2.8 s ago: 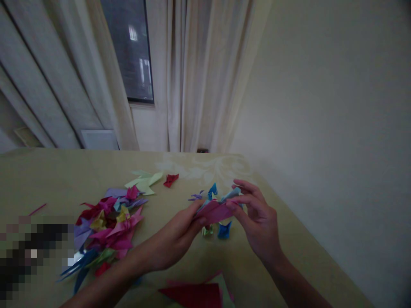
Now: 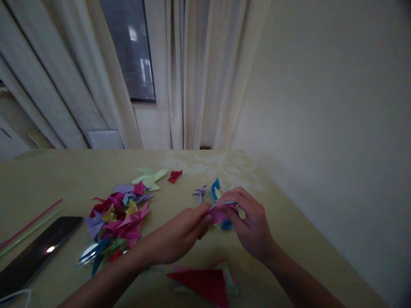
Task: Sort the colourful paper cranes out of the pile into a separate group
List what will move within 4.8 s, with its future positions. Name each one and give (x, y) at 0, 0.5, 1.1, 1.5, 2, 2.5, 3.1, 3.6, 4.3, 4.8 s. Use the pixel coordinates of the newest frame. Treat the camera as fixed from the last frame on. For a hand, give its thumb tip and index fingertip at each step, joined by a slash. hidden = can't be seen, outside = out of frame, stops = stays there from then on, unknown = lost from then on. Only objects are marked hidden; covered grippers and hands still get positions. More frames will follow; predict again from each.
stack of pink and light blue folded paper triangles: (220, 211) (221, 216) (226, 220) (224, 259) (217, 266) (218, 274) (209, 276) stops
stack of red and green folded paper triangles: (205, 283) (205, 283) (212, 280) (215, 281) (201, 292) stops
small dark blue origami piece: (143, 262) (143, 262) (143, 262) (143, 262) (143, 262) (143, 262) (143, 262) (147, 262) (176, 253) (205, 199)
light pink paper crane: (133, 217) (133, 217) (133, 217) (133, 217) (133, 217) (133, 217) (133, 217) (133, 217) (133, 217) (146, 217)
left hand: (214, 217)/(211, 230) (211, 230)/(209, 242) (196, 282)/(203, 264) (199, 284)/(202, 270) (188, 273)/(190, 245) (190, 275)/(195, 269) (188, 283)/(195, 278) (145, 262)/(152, 261) (165, 261)/(170, 254) (136, 235)/(140, 223)
right hand: (219, 205)/(218, 209) (221, 207)/(223, 209) (234, 204)/(236, 208) (236, 239)/(239, 248) (237, 259)/(234, 258) (237, 268)/(231, 268) (218, 304)/(217, 279) (219, 285)/(220, 269) (180, 260)/(179, 257) (211, 204)/(209, 205)

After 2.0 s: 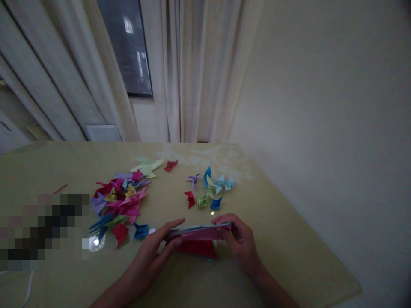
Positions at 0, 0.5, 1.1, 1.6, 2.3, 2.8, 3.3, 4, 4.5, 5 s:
stack of pink and light blue folded paper triangles: (202, 231) (203, 235) (198, 244) stops
small dark blue origami piece: (141, 231) (141, 231) (141, 231) (145, 233) (169, 222) (197, 183) (196, 185) (194, 189) stops
light pink paper crane: (132, 199) (132, 199) (132, 199) (132, 199) (132, 199) (144, 199) (154, 207) (170, 221) (164, 224) (168, 214)
left hand: (179, 238)/(182, 219) (180, 238)/(185, 237) (180, 248)/(186, 245) (144, 234)/(150, 234) (160, 229)/(164, 224) (135, 213)/(138, 204) (141, 213)/(145, 207) (160, 242)/(164, 229) (160, 232)/(161, 217) (157, 227)/(155, 213)
right hand: (219, 226)/(217, 226) (219, 233)/(214, 232) (204, 264)/(204, 246) (205, 248)/(206, 237) (173, 229)/(172, 227) (202, 187)/(201, 189) (191, 196)/(191, 195) (169, 234)/(166, 210) (163, 236)/(164, 216) (168, 218)/(169, 215)

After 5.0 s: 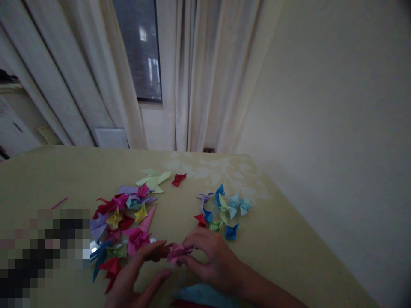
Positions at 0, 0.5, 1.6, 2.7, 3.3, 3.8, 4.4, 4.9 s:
light pink paper crane: (179, 253) (194, 201) stops
magenta paper crane: (137, 239) hidden (155, 262) (186, 199) (184, 202) stops
small yellow origami piece: (141, 214) (141, 214) (141, 214) (142, 208) (171, 205) (187, 206) (196, 237) (196, 237)
purple paper crane: (146, 200) (146, 200) (146, 200) (146, 200) hidden hidden (146, 193) (186, 207)
small light blue origami piece: (132, 202) (132, 202) (132, 202) (132, 202) (132, 202) (139, 204) (146, 207) (178, 221)
left hand: (163, 266)/(162, 244) (138, 248)/(147, 241) (151, 265)/(151, 253) (132, 224)/(144, 218) (166, 210)/(169, 215) (158, 206)/(163, 195) (144, 198)/(148, 200) (176, 213)/(180, 213)
right hand: (178, 260)/(178, 253) (196, 200)/(197, 199) (159, 268)/(158, 259) (194, 202)/(191, 202) (188, 200)/(184, 193) (196, 209)/(192, 210) (196, 228)/(197, 228) (181, 222)/(183, 199)

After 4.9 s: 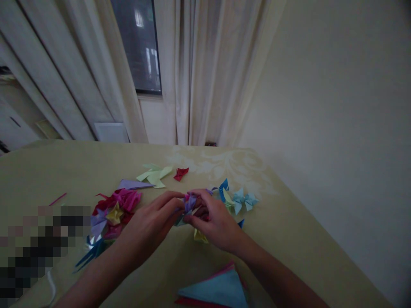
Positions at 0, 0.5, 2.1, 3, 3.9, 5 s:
purple paper crane: (189, 204) (180, 195) (234, 186) stops
small light blue origami piece: (182, 218) (188, 218) (179, 235) stops
small magenta origami piece: (132, 200) hidden (140, 203) (189, 213) (185, 208) (191, 221)
narrow magenta paper crane: hidden hidden hidden (188, 204) (186, 202) (187, 215)
left hand: (179, 210)/(183, 209) (172, 203)/(175, 203) (146, 203)/(149, 202) (177, 208)/(181, 188) (178, 212)/(182, 202) (187, 217)/(189, 222)
right hand: (184, 219)/(186, 195) (198, 217)/(192, 207) (239, 185)/(233, 180) (192, 215)/(188, 203) (191, 211)/(189, 199) (191, 219)/(197, 221)

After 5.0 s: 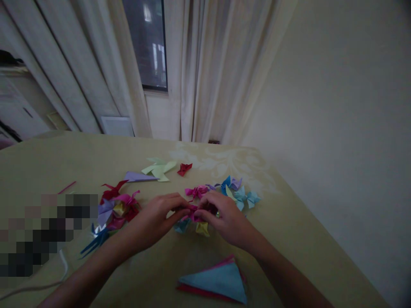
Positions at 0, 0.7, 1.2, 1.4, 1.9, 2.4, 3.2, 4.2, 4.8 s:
small magenta origami piece: (194, 213) (190, 244) stops
bright pink paper crane: (127, 199) (154, 198) (195, 211) (200, 206) (200, 204) (203, 197) (223, 202) hidden (219, 203)
small dark red origami piece: (133, 210) (133, 210) (133, 210) (133, 210) (133, 210) (134, 218) (137, 221) (194, 217) (207, 237)
red paper crane: (112, 192) (112, 192) (112, 192) (112, 192) (112, 192) (112, 192) (112, 192) (112, 192) (126, 189)
left hand: (191, 209)/(192, 214) (159, 189)/(161, 187) (175, 198)/(180, 188) (138, 198)/(142, 194) (131, 204)/(134, 206) (137, 211)/(142, 213) (139, 218)/(142, 221) (188, 208)/(190, 209) (128, 191)/(129, 191)
right hand: (194, 211)/(200, 213) (188, 226)/(189, 217) (200, 212)/(196, 211) (207, 207)/(207, 208) (207, 203)/(205, 204) (214, 202)/(209, 202) (234, 206)/(231, 209) (203, 217)/(203, 217) (218, 234)/(215, 236)

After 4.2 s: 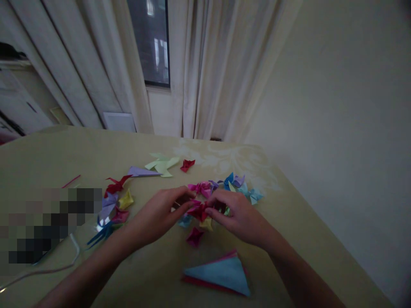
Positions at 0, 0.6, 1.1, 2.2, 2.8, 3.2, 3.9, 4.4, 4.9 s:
small dark red origami piece: (199, 210) (211, 231) (211, 234) stops
red paper crane: (116, 186) (130, 183) (150, 184) (195, 203) (193, 206) (193, 198) (202, 189) (199, 194) (199, 194)
small yellow origami piece: (126, 200) (126, 200) (126, 200) (126, 200) (126, 200) (126, 200) (133, 202) (159, 192) (196, 213)
left hand: (192, 202)/(194, 203) (131, 185)/(132, 186) (157, 178)/(156, 179) (185, 201)/(195, 211) (188, 195)/(191, 191) (191, 201)/(198, 197) (129, 202)/(137, 192) (162, 192)/(167, 184) (174, 200)/(180, 187)
right hand: (207, 211)/(208, 211) (222, 228)/(218, 230) (217, 220)/(215, 218) (205, 207)/(196, 193) (202, 213)/(192, 197) (198, 221)/(190, 206) (201, 204)/(198, 185) (204, 202)/(200, 190) (198, 208)/(202, 210)

